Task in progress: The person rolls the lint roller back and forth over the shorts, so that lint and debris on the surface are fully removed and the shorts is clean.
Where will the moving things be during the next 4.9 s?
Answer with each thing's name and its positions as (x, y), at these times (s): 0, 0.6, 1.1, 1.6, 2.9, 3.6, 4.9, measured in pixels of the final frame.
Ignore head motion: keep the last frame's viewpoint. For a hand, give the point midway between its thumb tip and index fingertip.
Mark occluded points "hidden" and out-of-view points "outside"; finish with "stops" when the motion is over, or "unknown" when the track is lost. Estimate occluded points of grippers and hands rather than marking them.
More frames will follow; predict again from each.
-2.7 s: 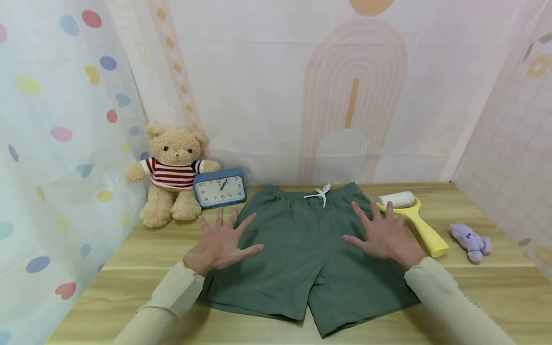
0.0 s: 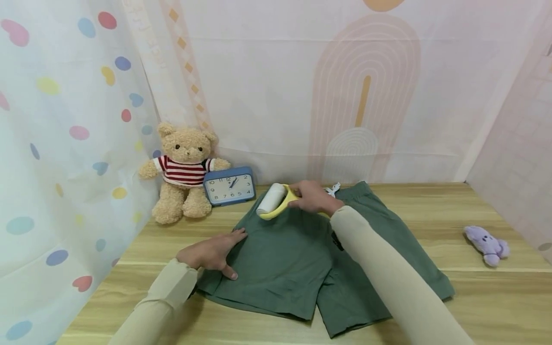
yellow lint roller: (282, 200) (285, 206) (301, 209) (310, 208) (350, 208) (375, 208) (413, 211)
right hand: (275, 198) (281, 202) (295, 202) (305, 201) (343, 200) (369, 200) (408, 203)

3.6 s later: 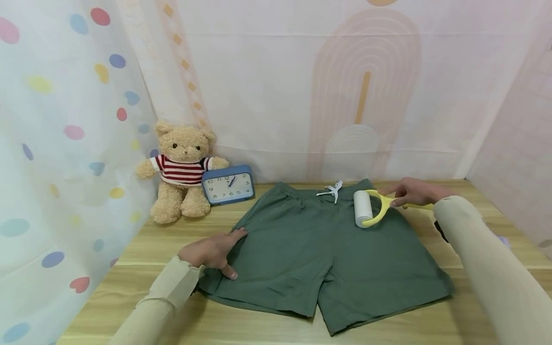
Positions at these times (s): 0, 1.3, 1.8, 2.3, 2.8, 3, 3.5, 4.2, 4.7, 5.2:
yellow lint roller: (375, 206) (413, 209) (364, 190) (279, 217) (279, 221) (288, 222) (311, 222) (353, 222) (381, 222) (413, 225)
right hand: (369, 198) (409, 201) (359, 186) (276, 209) (274, 215) (284, 215) (308, 215) (347, 213) (376, 214) (408, 218)

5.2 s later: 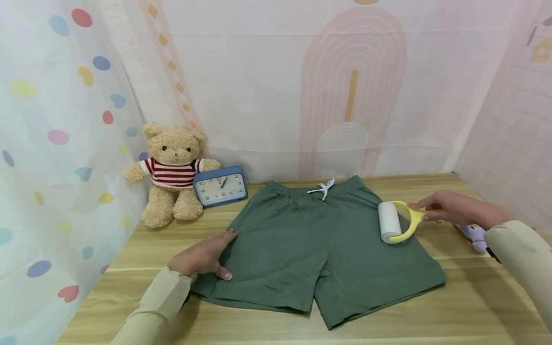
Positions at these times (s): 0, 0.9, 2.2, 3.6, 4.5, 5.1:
yellow lint roller: (404, 219) (367, 199) (271, 241) (358, 237) (427, 233) (418, 227)
right hand: (399, 213) (368, 198) (269, 237) (354, 228) (422, 226) (411, 217)

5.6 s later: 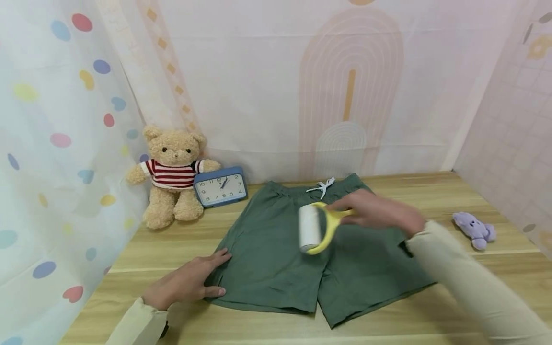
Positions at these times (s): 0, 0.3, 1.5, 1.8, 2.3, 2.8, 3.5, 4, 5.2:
yellow lint roller: (323, 224) (270, 253) (297, 262) (324, 259) (362, 254) (404, 249) (448, 247) (443, 232) (254, 281)
right hand: (320, 219) (268, 242) (294, 252) (320, 248) (357, 243) (398, 240) (441, 239) (442, 223) (254, 268)

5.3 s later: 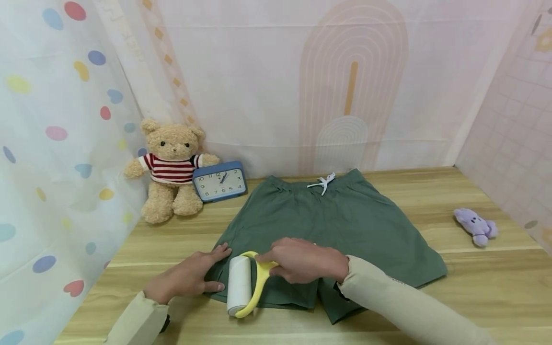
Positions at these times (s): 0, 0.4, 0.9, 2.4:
yellow lint roller: (252, 281) (267, 278) (319, 273) (476, 259)
right hand: (252, 266) (266, 268) (316, 262) (468, 248)

